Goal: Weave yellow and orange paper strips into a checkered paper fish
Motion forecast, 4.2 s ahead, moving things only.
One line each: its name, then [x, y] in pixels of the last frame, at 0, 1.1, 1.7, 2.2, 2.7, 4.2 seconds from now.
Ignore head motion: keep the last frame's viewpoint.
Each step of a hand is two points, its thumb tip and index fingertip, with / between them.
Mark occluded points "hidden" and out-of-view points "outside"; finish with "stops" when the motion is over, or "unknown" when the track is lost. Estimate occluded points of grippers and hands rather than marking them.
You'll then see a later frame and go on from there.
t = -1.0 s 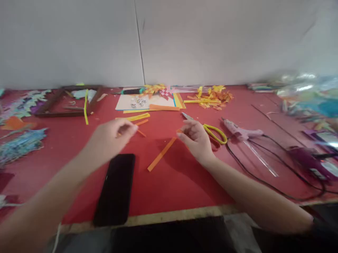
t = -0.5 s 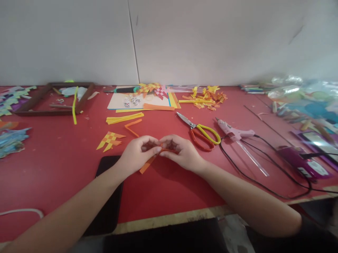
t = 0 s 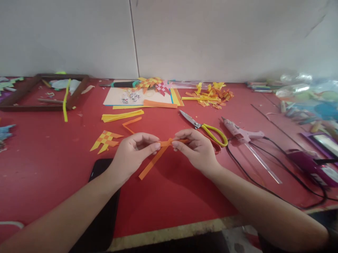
orange paper strip: [166, 143] [166, 142] [165, 140] [163, 141] [172, 137] [179, 132]
orange paper strip: [154, 161] [154, 161] [154, 161] [154, 161] [154, 161] [169, 144]
left hand: [161, 144]/[157, 141] [159, 143]/[155, 137] [156, 138]/[150, 135] [157, 141]/[152, 134] [160, 147]/[158, 146] [165, 151]/[174, 147]
right hand: [173, 142]/[177, 138] [175, 144]/[180, 135] [176, 140]/[180, 134] [174, 142]/[174, 136] [178, 138]/[178, 144] [174, 146]/[180, 145]

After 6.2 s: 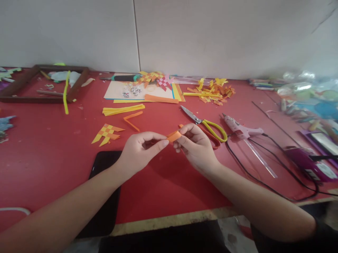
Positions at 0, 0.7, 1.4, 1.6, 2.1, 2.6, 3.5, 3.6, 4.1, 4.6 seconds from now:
orange paper strip: [181, 126] [181, 126] [181, 126] [181, 126] [181, 126] [181, 126] [177, 112] [179, 115] stops
orange paper strip: [174, 136] [168, 137] [169, 135] [170, 137] [171, 141] [181, 126] [173, 108] stops
folded orange paper strip: [130, 119] [130, 119] [130, 119] [130, 119] [130, 119] [131, 120] [161, 116] stops
left hand: [169, 141]/[168, 141] [165, 140]/[162, 132] [162, 135]/[161, 134] [163, 137]/[161, 136] [169, 146]/[167, 151] [123, 127]/[128, 118] [128, 109]/[133, 103] [127, 110]/[133, 105] [128, 108]/[133, 101] [129, 108]/[129, 104]
right hand: [176, 135]/[182, 134] [174, 138]/[179, 137] [178, 134]/[181, 130] [179, 133]/[181, 132] [178, 136]/[182, 133] [190, 125]/[188, 127] [178, 123]/[172, 123] [177, 126]/[171, 126] [182, 130]/[175, 130] [181, 134]/[175, 133]

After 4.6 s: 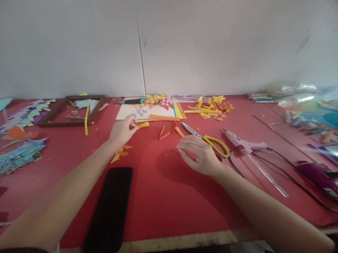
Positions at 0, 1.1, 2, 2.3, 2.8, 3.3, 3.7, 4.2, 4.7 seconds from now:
yellow paper strip: hidden hidden [164, 157] [171, 169] [178, 160] [178, 162] [168, 160] [173, 158] [169, 155]
yellow paper strip: hidden hidden [162, 161] [169, 172] stops
yellow paper strip: hidden hidden [157, 158] [162, 174] stops
right hand: [182, 151]/[177, 150] [182, 150]/[178, 150] [175, 147]/[172, 153] [171, 158]/[175, 163] [181, 148]/[187, 150] [183, 154]/[189, 154] [174, 161]/[174, 159] [175, 159]/[176, 152] [177, 153]/[181, 153]

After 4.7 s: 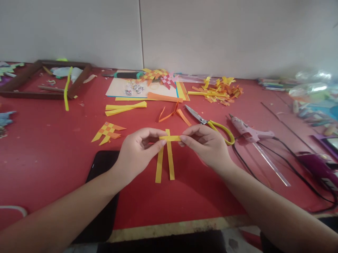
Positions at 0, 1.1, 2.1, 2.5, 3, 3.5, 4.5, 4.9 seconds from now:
yellow paper strip: [171, 138] [170, 133] [147, 125] stops
yellow paper strip: [170, 156] [170, 156] [182, 137] [177, 143] [174, 141] [173, 139] [172, 148] [175, 157]
yellow paper strip: [160, 160] [160, 160] [160, 160] [160, 160] [160, 160] [160, 160] [160, 160] [145, 188]
left hand: [167, 141]/[166, 136] [161, 134]/[157, 130] [176, 156]/[171, 134] [171, 146]/[170, 143] [168, 142]/[166, 139] [167, 140]/[166, 135] [151, 143]/[151, 132] [148, 148]/[147, 148]
right hand: [180, 136]/[184, 137] [182, 134]/[184, 131] [189, 130]/[188, 136] [177, 145]/[181, 131] [179, 141]/[182, 138] [181, 138]/[184, 135] [183, 141]/[182, 141] [188, 136]/[182, 136]

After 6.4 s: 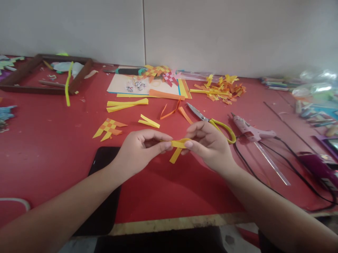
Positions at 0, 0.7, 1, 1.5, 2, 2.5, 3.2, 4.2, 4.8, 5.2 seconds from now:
yellow paper strip: [149, 122] [149, 122] [149, 122] [149, 122] [151, 131] [152, 128] [155, 149] [163, 152] [165, 153] [159, 157]
yellow paper strip: [179, 143] [175, 140] [175, 139] [168, 149] [163, 149] [164, 151] [167, 151] stops
left hand: [173, 144]/[171, 140] [169, 139]/[167, 134] [169, 140]/[165, 135] [139, 117]/[146, 104] [152, 136]/[149, 136] [151, 133]/[156, 127] [154, 143]/[154, 140] [155, 154]/[156, 159] [162, 147]/[164, 148] [157, 142]/[163, 144]
right hand: [182, 143]/[188, 134] [184, 135]/[190, 133] [184, 136]/[187, 138] [180, 142]/[176, 140] [172, 145]/[170, 146] [169, 153]/[165, 152] [171, 143]/[170, 144] [169, 140]/[172, 143] [224, 83]/[226, 82] [181, 121]/[177, 118]

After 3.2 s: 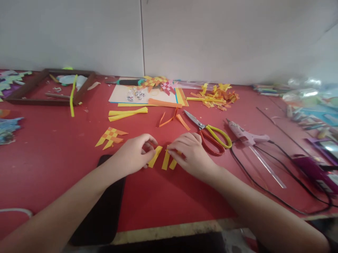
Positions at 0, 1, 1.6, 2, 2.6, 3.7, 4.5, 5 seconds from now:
yellow paper strip: [155, 157] [163, 159] [165, 160] [159, 165] [163, 163] [157, 156] [160, 159] [161, 159]
left hand: [154, 151]/[154, 147] [155, 161]/[156, 166] [161, 154]/[163, 155] [157, 150]/[163, 152] [168, 152]/[160, 138] [153, 147]/[155, 146] [159, 159]/[161, 152] [158, 161]/[161, 152]
right hand: [170, 150]/[169, 151] [168, 147]/[171, 150] [217, 92]/[219, 91] [178, 129]/[175, 127] [167, 150]/[167, 150] [166, 156]/[167, 154] [164, 162]/[164, 153] [169, 158]/[164, 152]

